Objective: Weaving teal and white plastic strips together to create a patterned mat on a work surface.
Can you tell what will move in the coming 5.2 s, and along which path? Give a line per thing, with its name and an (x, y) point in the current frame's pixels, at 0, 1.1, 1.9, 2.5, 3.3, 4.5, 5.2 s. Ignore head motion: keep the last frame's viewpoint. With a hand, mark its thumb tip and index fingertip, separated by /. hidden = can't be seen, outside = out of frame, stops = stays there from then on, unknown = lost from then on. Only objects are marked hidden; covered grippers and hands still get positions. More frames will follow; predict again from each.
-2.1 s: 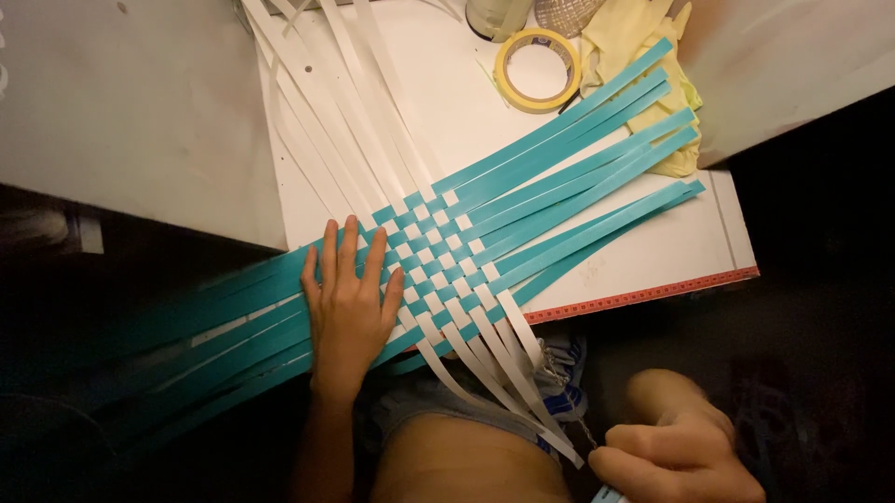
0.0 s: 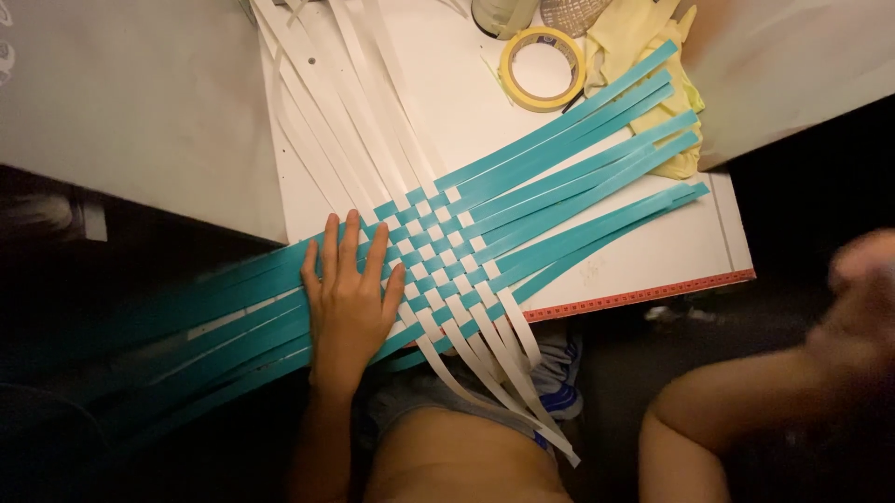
left hand: (400, 266)/(386, 227) (404, 262)/(386, 227) (437, 323)/(399, 245) (435, 320)/(400, 244) (435, 318)/(399, 245) (444, 336)/(408, 246) (435, 324)/(407, 249)
right hand: (854, 259)/(853, 240) (485, 300)/(466, 271) (473, 348)/(465, 306) (449, 324)/(449, 274) (441, 305)/(434, 263) (492, 344)/(475, 325) (473, 339)/(462, 311)

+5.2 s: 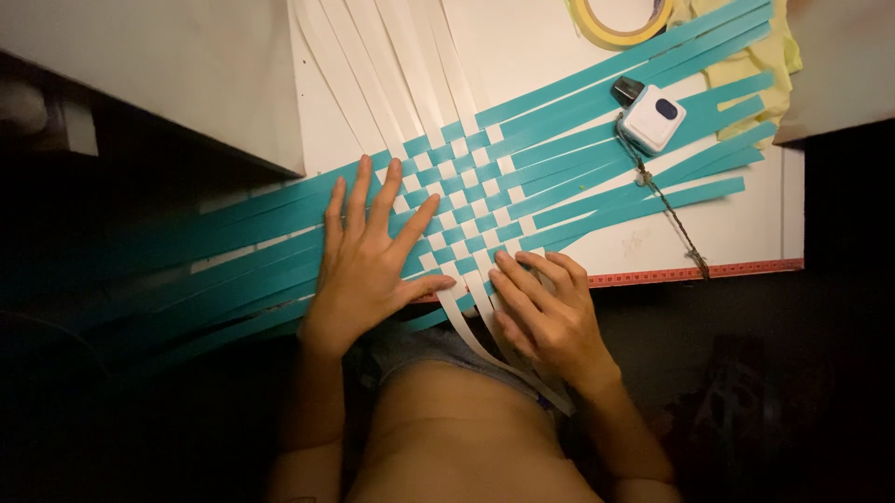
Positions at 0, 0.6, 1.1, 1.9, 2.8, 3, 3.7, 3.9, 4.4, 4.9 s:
left hand: (458, 283)/(438, 197) (452, 279)/(436, 198) (451, 277)/(435, 199) (452, 275)/(433, 199) (451, 305)/(436, 200) stops
right hand: (498, 304)/(491, 274) (496, 286)/(488, 261) (499, 282)/(483, 258) (507, 310)/(485, 294) (496, 297)/(482, 274) (500, 301)/(486, 269) (495, 252)/(496, 218) (498, 236)/(500, 206) (481, 251)/(489, 229) (485, 254)/(490, 231)

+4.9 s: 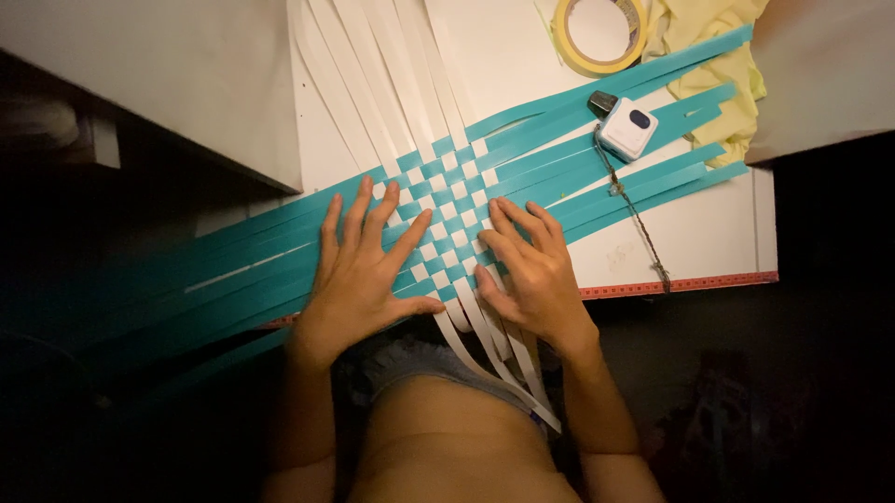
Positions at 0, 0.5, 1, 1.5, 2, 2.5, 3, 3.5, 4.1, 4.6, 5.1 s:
left hand: (445, 310)/(430, 212) (444, 311)/(430, 214) (447, 310)/(430, 212) (445, 309)/(431, 213) (446, 311)/(430, 213) (447, 309)/(430, 216) (467, 412)/(457, 407) (402, 345)/(418, 354) (411, 339)/(396, 339) (437, 317)/(444, 303) (422, 355)/(440, 337)
right hand: (477, 262)/(481, 241) (528, 254)/(505, 230) (540, 309)/(527, 304) (540, 302)/(523, 293) (551, 286)/(531, 276) (547, 299)/(524, 286) (539, 293)/(525, 278) (532, 297)/(517, 283) (533, 294)/(519, 284) (522, 271)/(518, 275) (511, 271)/(519, 271)

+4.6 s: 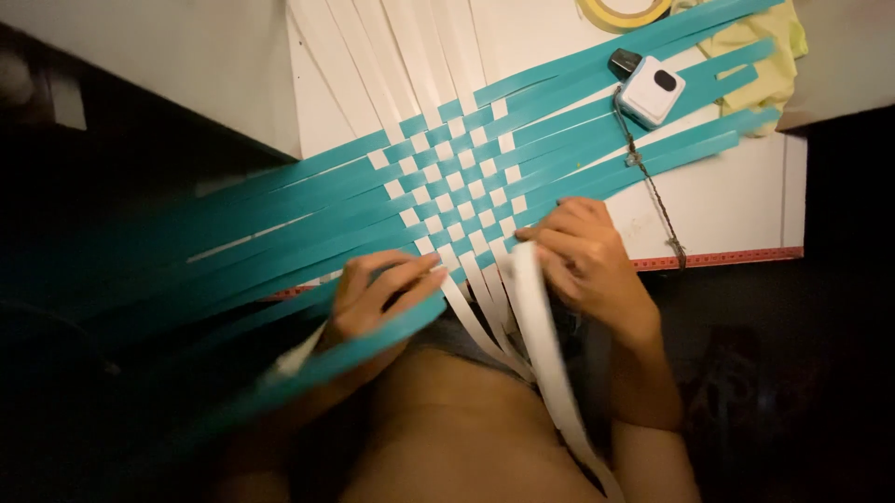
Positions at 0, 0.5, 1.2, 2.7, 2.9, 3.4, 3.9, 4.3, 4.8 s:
left hand: (437, 293)/(445, 278) (422, 331)/(441, 313) (425, 253)/(426, 250) (490, 259)/(478, 260) (482, 259)/(478, 270) (467, 266)/(483, 268) (432, 326)/(420, 304) (458, 303)/(460, 310) (458, 278)/(449, 273)
right hand: (529, 245)/(524, 249) (517, 245)/(525, 245) (518, 209)/(531, 235) (481, 276)/(480, 245) (479, 277)/(471, 235) (476, 267)/(475, 254) (480, 261)/(486, 262) (474, 260)/(480, 264) (476, 258)/(477, 257)

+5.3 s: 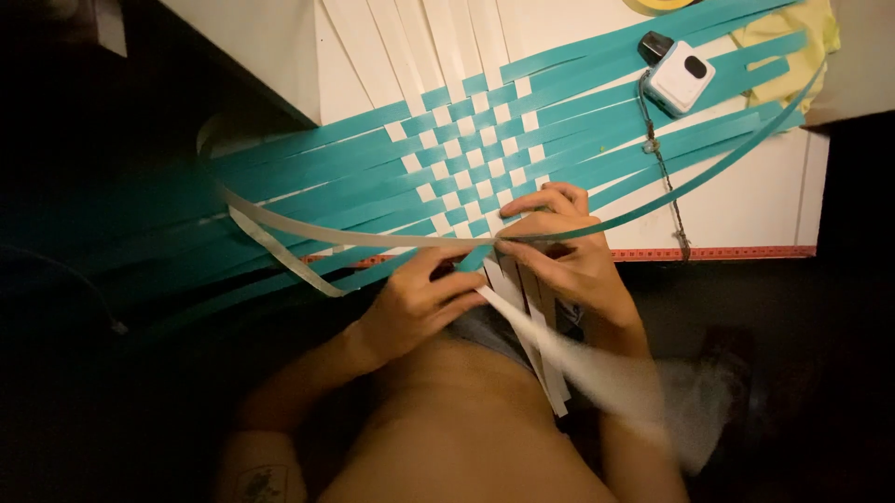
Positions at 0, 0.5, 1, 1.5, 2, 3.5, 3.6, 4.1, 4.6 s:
left hand: (486, 293)/(486, 279) (477, 309)/(483, 284) (472, 294)/(477, 288) (474, 274)/(463, 279) (479, 274)/(482, 267) (447, 300)/(463, 279) (447, 297)/(464, 272) (465, 311)/(464, 300) (477, 332)/(483, 332)
right hand: (497, 243)/(498, 241) (492, 245)/(495, 244) (492, 239)/(497, 238) (493, 237)/(500, 239) (492, 247)/(500, 239) (632, 296)/(576, 299) (634, 300)/(571, 314) (618, 296)/(584, 285) (558, 295)/(575, 283)

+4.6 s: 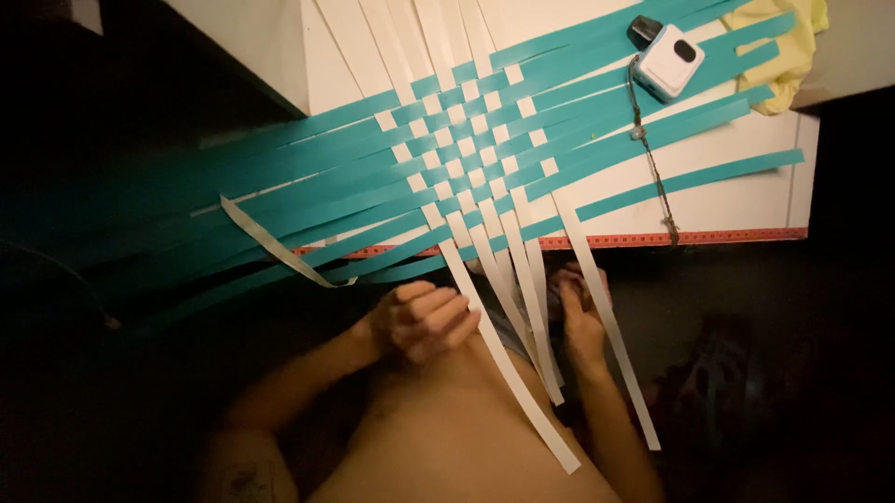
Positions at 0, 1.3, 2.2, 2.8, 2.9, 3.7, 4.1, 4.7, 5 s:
woven mat of teal and white plastic strips: (468, 147) (471, 144) (459, 135) (456, 134) (453, 134) (454, 155) stops
left hand: (468, 321)/(474, 320) (475, 228)/(472, 225) (466, 211)/(462, 211) (459, 200)/(456, 199) (459, 198)/(456, 199) (459, 164)/(458, 170) (466, 167)/(464, 165) (442, 164)/(445, 158) (358, 82)/(368, 34)
right hand: (551, 284)/(567, 271) (640, 147)/(631, 124) (569, 63)/(538, 52) (514, 130)/(494, 119) (510, 132)/(494, 118) (492, 135)/(500, 127) (483, 131)/(461, 95) (477, 127)/(472, 113) (476, 124)/(475, 115)

